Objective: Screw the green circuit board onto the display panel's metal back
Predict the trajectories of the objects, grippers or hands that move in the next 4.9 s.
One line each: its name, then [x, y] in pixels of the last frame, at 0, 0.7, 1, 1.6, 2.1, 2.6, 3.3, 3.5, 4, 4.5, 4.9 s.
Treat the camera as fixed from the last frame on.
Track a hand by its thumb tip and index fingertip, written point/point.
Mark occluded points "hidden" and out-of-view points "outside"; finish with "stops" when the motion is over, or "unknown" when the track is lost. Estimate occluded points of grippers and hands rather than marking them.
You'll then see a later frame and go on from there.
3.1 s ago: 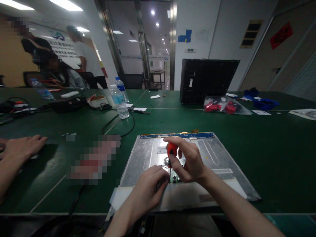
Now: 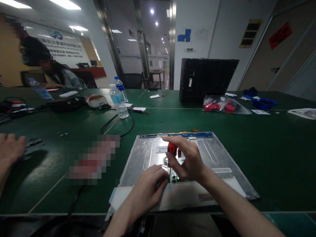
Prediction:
right hand: [168, 155]/[162, 142] [166, 156]/[163, 145] [168, 157]/[163, 143] [171, 155]/[162, 140] [171, 156]/[160, 142] [171, 157]/[161, 143] [165, 157]/[163, 146] [164, 159]/[165, 149] [164, 159]/[165, 150] [163, 160]/[164, 149] [166, 157]/[162, 145]

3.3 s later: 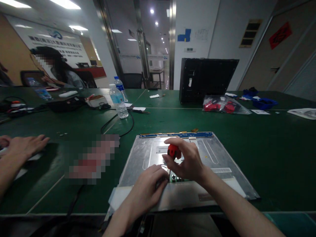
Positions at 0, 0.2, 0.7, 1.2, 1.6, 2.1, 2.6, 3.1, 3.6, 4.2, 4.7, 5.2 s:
orange and black screwdriver: [172, 154] [172, 156] [173, 157] [172, 156] [171, 154] [170, 152] [170, 152] [172, 155] [169, 151] [167, 150] [172, 151] [171, 151]

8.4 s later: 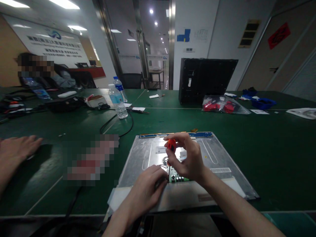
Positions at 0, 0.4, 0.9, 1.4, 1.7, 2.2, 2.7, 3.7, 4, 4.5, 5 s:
right hand: [168, 152]/[167, 142] [162, 156]/[170, 145] [162, 155]/[164, 146] [165, 152]/[169, 142] [170, 153]/[164, 147] [168, 154]/[166, 147] [165, 156]/[165, 148] [165, 155]/[169, 142] [166, 158]/[167, 145] [164, 154]/[166, 144] [166, 154]/[163, 145]

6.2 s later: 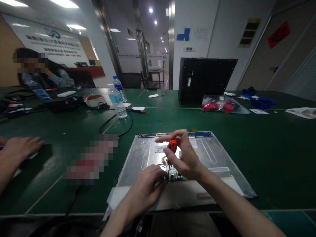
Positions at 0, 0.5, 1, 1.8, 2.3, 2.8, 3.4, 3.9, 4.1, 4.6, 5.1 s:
orange and black screwdriver: [172, 149] [164, 152] [163, 151] [163, 152] [182, 135] [227, 139] [210, 154] [171, 147] [172, 149] [171, 151] [169, 152]
right hand: [164, 151]/[170, 141] [160, 156]/[156, 145] [159, 157]/[158, 144] [160, 158]/[158, 143] [178, 140]/[179, 125] [223, 143]/[221, 130] [202, 161]/[203, 143] [164, 155]/[166, 140] [165, 156]/[167, 140] [164, 158]/[164, 142] [160, 160]/[163, 144]

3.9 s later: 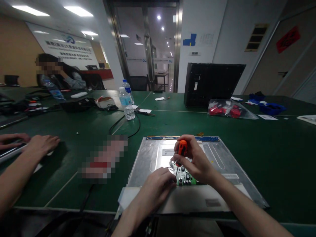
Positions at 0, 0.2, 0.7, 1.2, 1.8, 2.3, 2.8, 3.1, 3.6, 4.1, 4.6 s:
orange and black screwdriver: [182, 151] [182, 152] [182, 154] [181, 156] [179, 157] [179, 157] [181, 156] [179, 157] [180, 157] [181, 158] [183, 156]
right hand: [175, 158]/[177, 143] [175, 159]/[177, 144] [175, 161]/[176, 146] [171, 162]/[175, 147] [174, 164]/[174, 147] [175, 163]/[175, 148] [176, 161]/[178, 146] [179, 162]/[175, 147] [181, 162]/[175, 146] [178, 163]/[174, 147] [170, 162]/[180, 156]

